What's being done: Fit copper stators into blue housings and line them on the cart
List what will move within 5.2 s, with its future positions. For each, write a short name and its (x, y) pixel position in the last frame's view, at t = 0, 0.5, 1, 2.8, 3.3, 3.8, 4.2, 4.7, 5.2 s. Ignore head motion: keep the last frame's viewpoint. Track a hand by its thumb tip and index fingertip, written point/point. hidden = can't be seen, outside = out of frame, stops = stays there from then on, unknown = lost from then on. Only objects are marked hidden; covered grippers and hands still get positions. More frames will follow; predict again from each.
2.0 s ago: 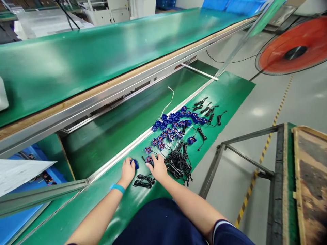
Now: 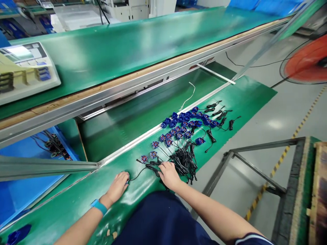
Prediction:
pair of blue housings with black cables: (126, 181) (136, 157) (139, 162) hidden (323, 143) outside outside outside outside
pair of blue housings with black cables: (149, 157) (153, 143) (151, 148) hidden outside outside outside outside outside
left hand: (126, 183)/(131, 178) (131, 168)/(139, 159) (136, 174)/(139, 168) unknown
right hand: (160, 171)/(159, 168) (142, 150)/(152, 141) (152, 151)/(150, 148) unknown

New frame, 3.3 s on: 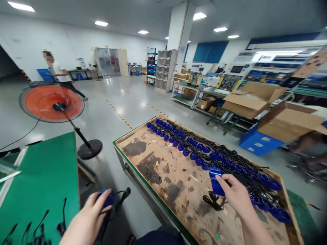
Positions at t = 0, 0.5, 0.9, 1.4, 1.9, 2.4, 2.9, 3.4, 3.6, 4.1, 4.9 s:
pair of blue housings with black cables: (106, 201) (154, 139) (140, 132) (138, 139) (141, 138) (142, 136) (142, 129) stops
pair of blue housings with black cables: (217, 181) (183, 159) (151, 140) (145, 142) (145, 142) (145, 142) (146, 143) (144, 141) (146, 137) (150, 134) (151, 134)
left hand: (101, 209)/(106, 192) (156, 138)/(156, 136) (144, 133)/(142, 131) (136, 142)/(146, 134) (140, 137)/(145, 132) (143, 135)/(146, 130) (145, 136)/(150, 130) (141, 145)/(146, 142) (145, 142)/(148, 137) (152, 138)/(152, 132) (152, 136)/(155, 132)
right hand: (215, 175)/(220, 179) (184, 155)/(185, 159) (150, 141)/(151, 141) (157, 133)/(160, 134) (155, 129)/(155, 128) (157, 136)/(157, 135) (171, 153)/(170, 145) (160, 146)/(159, 143) (163, 137)/(162, 137) (161, 139)/(162, 137) (158, 142)/(159, 141)

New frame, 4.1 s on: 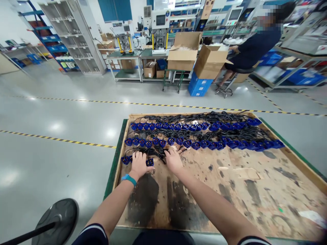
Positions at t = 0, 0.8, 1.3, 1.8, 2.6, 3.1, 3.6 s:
left hand: (154, 167)/(146, 156) (152, 162)/(149, 152) outside unknown
right hand: (166, 157)/(164, 152) (166, 164)/(164, 161) (174, 177)/(171, 173) outside unknown

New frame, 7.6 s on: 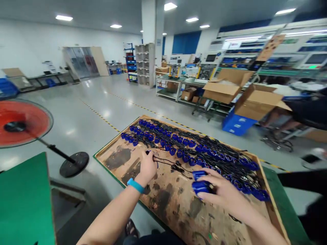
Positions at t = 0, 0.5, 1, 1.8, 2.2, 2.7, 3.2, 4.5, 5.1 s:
pair of blue housings with black cables: (151, 157) (135, 149) (138, 155) (143, 145) (143, 144) (144, 143) (142, 141) stops
pair of blue housings with black cables: (201, 182) (153, 166) (156, 162) (156, 162) (156, 162) (156, 162) (160, 171) (151, 150) (152, 149)
left hand: (152, 161)/(155, 157) (144, 155)/(140, 150) (138, 164)/(144, 154) (138, 149)/(142, 143) (141, 144)/(143, 141) (139, 147)/(144, 139) (156, 181)/(165, 174) (148, 150)/(152, 146) (150, 151)/(153, 143)
right hand: (200, 194)/(198, 184) (152, 180)/(156, 173) (161, 160)/(161, 154) (146, 150)/(148, 146) (144, 149)/(144, 148) (151, 155)/(153, 151) (192, 198)/(189, 188) (151, 154)/(154, 151) (169, 154)/(168, 152)

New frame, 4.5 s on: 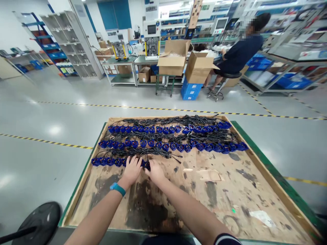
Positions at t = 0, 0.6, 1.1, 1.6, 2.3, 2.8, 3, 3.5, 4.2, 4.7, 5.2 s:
left hand: (141, 166)/(142, 158) (143, 165)/(142, 154) (167, 209)/(148, 195) outside unknown
right hand: (147, 169)/(147, 162) (165, 156)/(163, 155) (169, 184)/(169, 179) outside unknown

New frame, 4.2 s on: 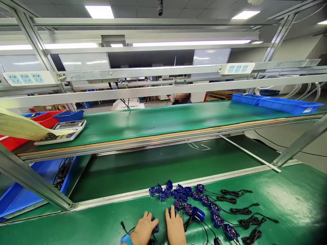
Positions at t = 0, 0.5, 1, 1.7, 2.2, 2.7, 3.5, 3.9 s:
pair of blue housings with black cables: (154, 225) (119, 218) (135, 190) hidden hidden hidden hidden hidden
pair of blue housings with black cables: (172, 215) (162, 211) (211, 229) hidden hidden hidden hidden hidden
left hand: (150, 229)/(159, 222) (113, 225)/(120, 211) (136, 197)/(140, 186) unknown
right hand: (174, 222)/(167, 210) (167, 223)/(157, 211) (210, 244)/(207, 234) unknown

